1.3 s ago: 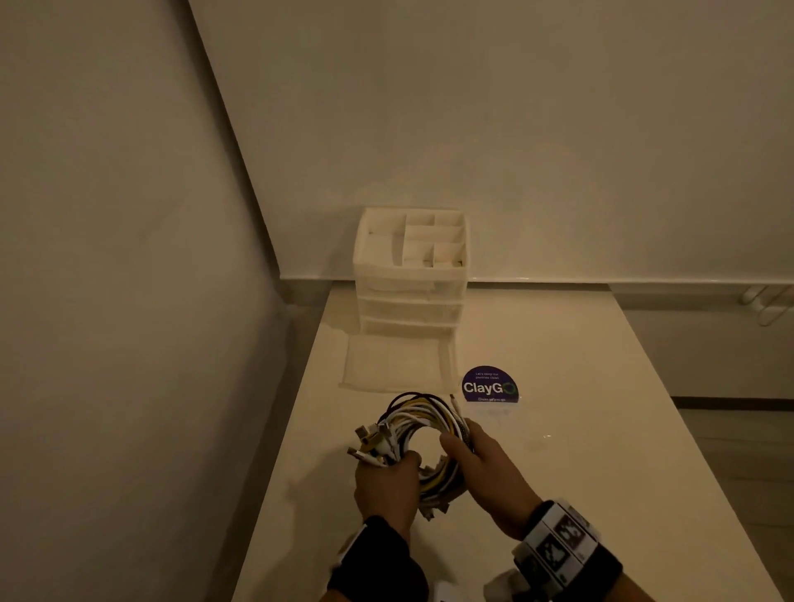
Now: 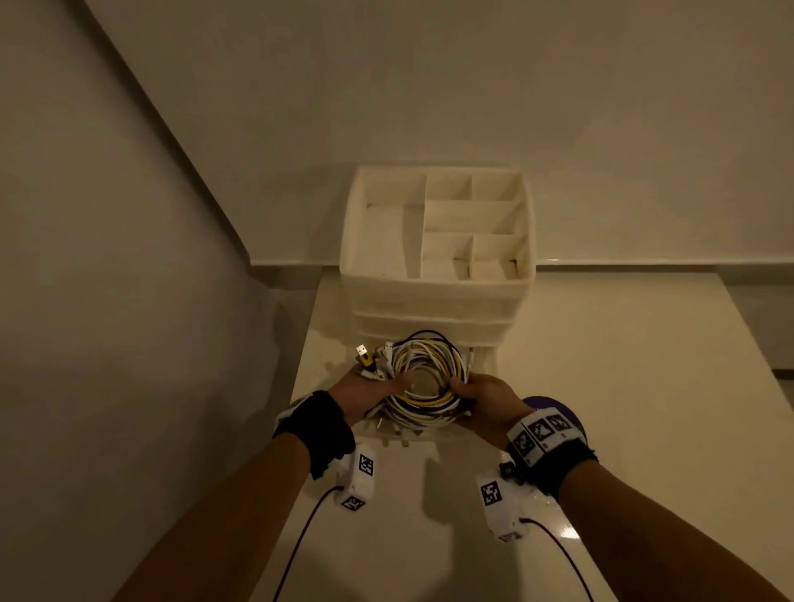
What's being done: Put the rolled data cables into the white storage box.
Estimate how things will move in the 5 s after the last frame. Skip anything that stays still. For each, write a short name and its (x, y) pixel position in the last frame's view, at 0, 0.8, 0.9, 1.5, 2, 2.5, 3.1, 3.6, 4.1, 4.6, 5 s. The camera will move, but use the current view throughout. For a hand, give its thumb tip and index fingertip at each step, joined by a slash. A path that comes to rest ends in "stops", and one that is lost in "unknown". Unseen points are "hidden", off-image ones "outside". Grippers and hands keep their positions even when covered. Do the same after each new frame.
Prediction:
coiled bundle of data cables: (421, 381) (430, 384) (432, 384) (433, 392) (431, 392) (423, 396) (424, 388) (425, 380) stops
left hand: (409, 375)/(409, 372) (428, 387)/(391, 344) (439, 408)/(427, 364) (438, 413)/(422, 359) (433, 413)/(423, 365) (375, 365)/(343, 325) (367, 356)/(369, 323) (397, 353)/(376, 321) (413, 350)/(376, 313) (376, 411)/(354, 327) (376, 418)/(360, 323)
right hand: (449, 384)/(440, 382) (457, 395)/(480, 353) (460, 406)/(464, 355) (448, 412)/(454, 386) (443, 410)/(450, 369) (459, 370)/(518, 344) (453, 361)/(497, 337) (451, 357)/(491, 331) (444, 357)/(496, 335) (483, 419)/(505, 333) (495, 423)/(503, 327)

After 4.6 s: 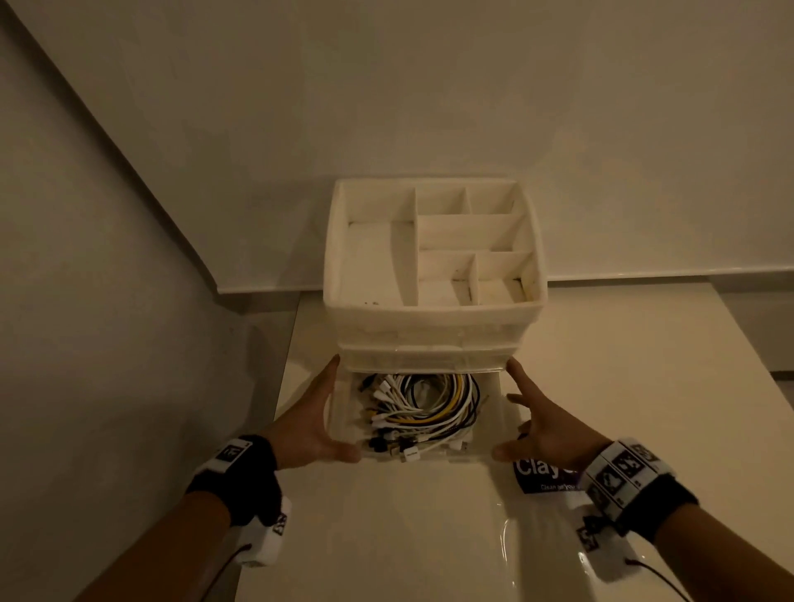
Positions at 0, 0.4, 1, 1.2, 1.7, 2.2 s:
coiled bundle of data cables: (422, 411) (422, 411) (422, 388) stops
clear plastic drawer: (419, 418) (422, 415) (427, 393) stops
left hand: (369, 455)/(340, 355) (368, 460)/(346, 351) (383, 419)/(363, 349) (428, 416)/(346, 343) (426, 388)/(345, 343) (417, 390)/(353, 344)
right hand: (488, 456)/(506, 355) (502, 458)/(503, 349) (488, 409)/(501, 354) (462, 400)/(507, 346) (442, 377)/(501, 353) (451, 384)/(489, 355)

